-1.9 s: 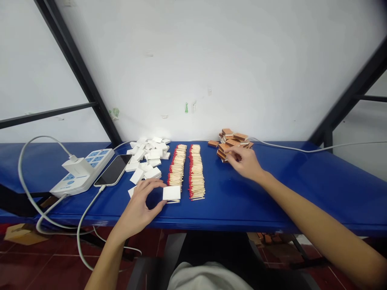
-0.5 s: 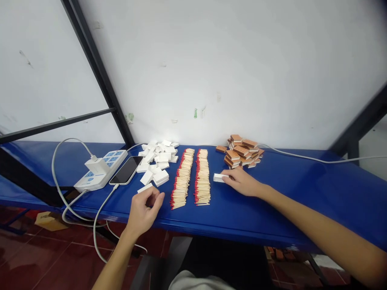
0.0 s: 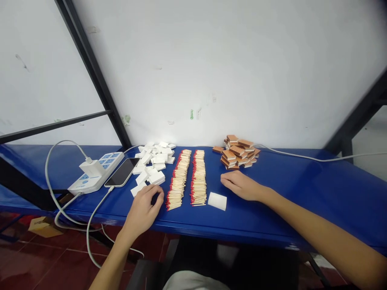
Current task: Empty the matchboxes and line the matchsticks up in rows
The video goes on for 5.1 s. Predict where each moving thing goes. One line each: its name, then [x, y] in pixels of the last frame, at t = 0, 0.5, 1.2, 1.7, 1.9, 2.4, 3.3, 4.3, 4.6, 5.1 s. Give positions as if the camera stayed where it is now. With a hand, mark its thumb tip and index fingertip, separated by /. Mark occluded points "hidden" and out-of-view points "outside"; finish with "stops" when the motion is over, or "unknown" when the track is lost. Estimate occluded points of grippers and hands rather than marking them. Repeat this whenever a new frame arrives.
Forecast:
left hand: [163, 192]/[164, 196] [161, 193]/[164, 195] [160, 195]/[156, 208] [173, 201]/[160, 214] [178, 209]/[165, 221] [175, 207]/[164, 217] [185, 209]/[175, 223] [190, 214]/[195, 210] stops
right hand: [221, 180]/[232, 188] [220, 208]/[224, 199] [218, 190]/[220, 193] [209, 197]/[206, 195] [209, 200]/[205, 195] [219, 199]/[210, 189] [204, 200]/[203, 198] [208, 207]/[211, 209] [209, 212]/[210, 212] [210, 211]/[211, 214]

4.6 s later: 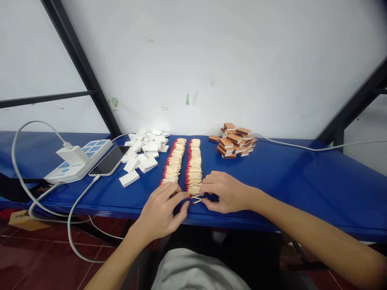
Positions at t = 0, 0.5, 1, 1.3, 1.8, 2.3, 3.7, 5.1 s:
left hand: [186, 203]/[190, 199] [187, 203]/[192, 197] [187, 205]/[194, 198] [187, 206]/[194, 199] [188, 210]/[198, 200] [187, 206]/[194, 199] unknown

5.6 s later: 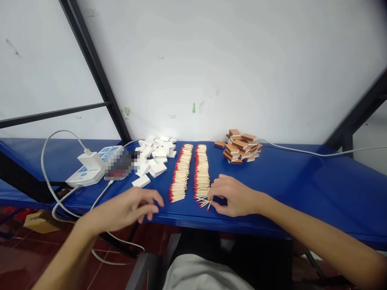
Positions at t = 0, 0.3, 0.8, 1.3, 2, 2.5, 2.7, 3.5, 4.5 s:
left hand: [159, 207]/[161, 210] [190, 235]/[197, 234] [198, 205]/[200, 205] [198, 206]/[203, 199] [197, 205]/[201, 200] [189, 204]/[195, 204] [193, 207]/[198, 206] [197, 209]/[200, 204] [198, 209]/[201, 205]
right hand: [215, 204]/[213, 205] [215, 203]/[213, 205] [216, 203]/[215, 205] [215, 202]/[213, 204] [212, 203]/[213, 205] [212, 206]/[213, 206] [212, 206]/[213, 205] [209, 198]/[210, 200] [209, 198]/[210, 201]

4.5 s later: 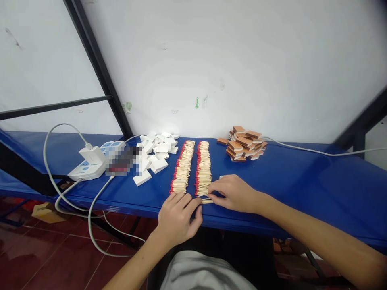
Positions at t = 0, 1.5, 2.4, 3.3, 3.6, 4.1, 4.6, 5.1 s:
left hand: [198, 206]/[201, 202] [197, 206]/[201, 201] [191, 205]/[198, 204] [194, 204]/[199, 198] [194, 204]/[200, 199] [191, 201]/[196, 197] stops
right hand: [210, 196]/[211, 198] [212, 194]/[213, 197] [218, 199]/[212, 200] [211, 203]/[213, 201] stops

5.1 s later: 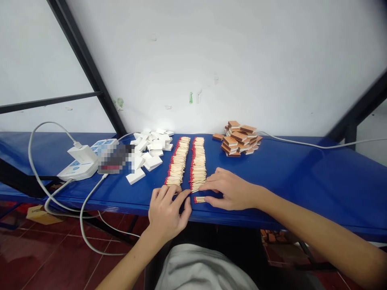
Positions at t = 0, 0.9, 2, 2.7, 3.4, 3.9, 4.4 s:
right hand: [206, 200]/[200, 196] [207, 200]/[201, 196] [206, 202]/[199, 200] [207, 201]/[201, 199] [206, 196]/[205, 199] [202, 193]/[205, 196] [201, 193]/[204, 197]

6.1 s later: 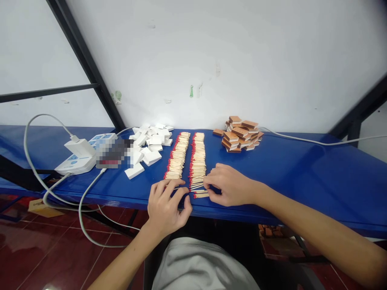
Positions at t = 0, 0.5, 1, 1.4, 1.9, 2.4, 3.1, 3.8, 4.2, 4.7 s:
left hand: [186, 195]/[189, 193] [187, 196]/[190, 193] [186, 196]/[190, 193] [185, 194]/[189, 187] stops
right hand: [212, 192]/[214, 194] [211, 190]/[213, 192] [210, 196]/[211, 195] [209, 196]/[211, 196] [210, 197]/[212, 197] [206, 195]/[207, 195] [205, 194]/[200, 190] [204, 189]/[197, 185] stops

